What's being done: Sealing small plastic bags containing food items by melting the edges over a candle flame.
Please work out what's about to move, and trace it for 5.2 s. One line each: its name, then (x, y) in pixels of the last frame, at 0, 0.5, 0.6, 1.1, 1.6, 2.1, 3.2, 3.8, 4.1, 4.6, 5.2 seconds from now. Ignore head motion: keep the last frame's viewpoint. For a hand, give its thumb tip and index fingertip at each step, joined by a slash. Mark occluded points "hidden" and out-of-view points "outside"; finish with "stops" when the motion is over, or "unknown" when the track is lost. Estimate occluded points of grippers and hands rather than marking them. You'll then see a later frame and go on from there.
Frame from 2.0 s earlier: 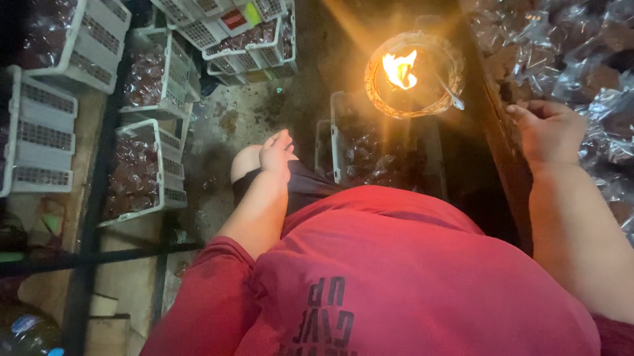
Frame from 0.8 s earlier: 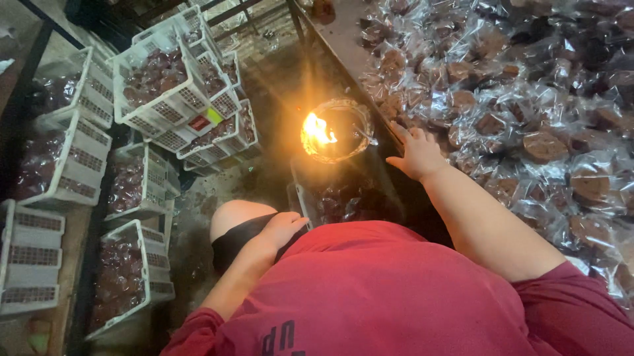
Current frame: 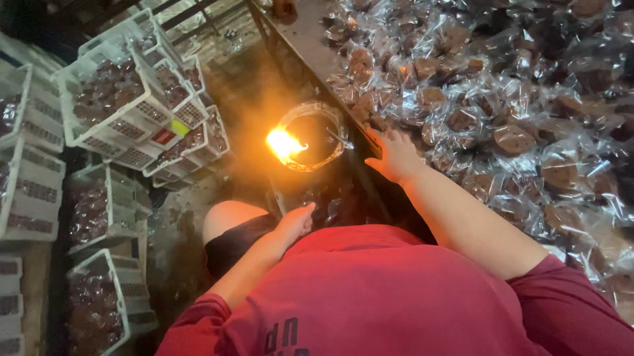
clear plastic bag with brown food: hidden hidden hidden hidden hidden (437, 136) (314, 190) (310, 191) (316, 178) (320, 193) hidden
left hand: (313, 204)/(306, 218) (335, 212)/(329, 218) (331, 199)/(327, 205) (320, 212)/(321, 213) (337, 212)/(340, 212) (321, 207)/(325, 209) (317, 187)/(319, 179) (303, 186)/(298, 174) (316, 191)/(311, 176) (317, 208)/(311, 183) (308, 193)/(318, 188)
right hand: (367, 158)/(370, 127) (373, 159)/(379, 132) (378, 168)/(383, 138) (392, 171)/(401, 162) (390, 169)/(403, 164) (415, 148)/(425, 129) (306, 192)/(315, 172) (306, 178)/(313, 179) (309, 162)/(315, 164) (344, 160)/(347, 154) (381, 123)/(388, 101)

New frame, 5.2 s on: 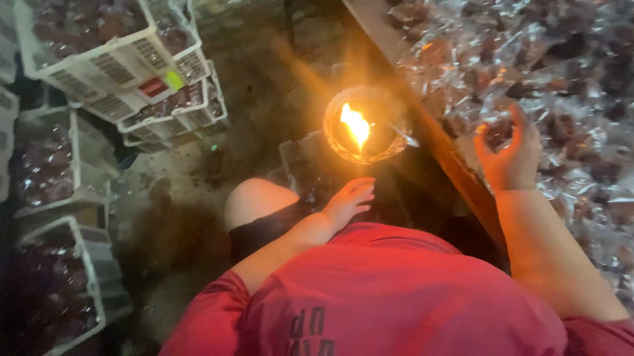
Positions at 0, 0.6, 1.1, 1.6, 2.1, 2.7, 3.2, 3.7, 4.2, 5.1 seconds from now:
clear plastic bag with brown food: (498, 133) (378, 201) (382, 172) (378, 204) hidden hidden hidden hidden hidden hidden
clear plastic bag with brown food: hidden hidden hidden hidden (504, 139) (381, 192) (385, 190) (379, 202) (385, 162) hidden
left hand: (369, 188)/(372, 182) (370, 185)/(370, 185) (369, 179)/(358, 163) (366, 194)/(369, 182) (367, 196)/(367, 185) (381, 186)/(380, 171) (377, 188)/(367, 174) (378, 180)/(378, 187) (348, 169)/(350, 172) (364, 200)/(356, 184)
right hand: (484, 127)/(510, 106) (378, 179)/(380, 179) (378, 154)/(381, 156) (373, 185)/(380, 187) (490, 147)/(512, 133) (384, 177)/(379, 173) (393, 180)/(404, 155) (378, 182)/(382, 179) (376, 147)/(382, 155) (482, 156)/(479, 141)

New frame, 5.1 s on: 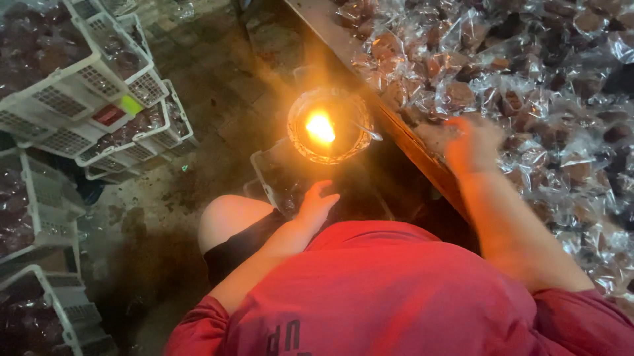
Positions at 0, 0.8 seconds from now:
clear plastic bag with brown food: (458, 132) (357, 195)
left hand: (338, 199)/(328, 184) (356, 201)/(350, 181)
right hand: (442, 140)/(436, 126) (348, 178)/(354, 174)

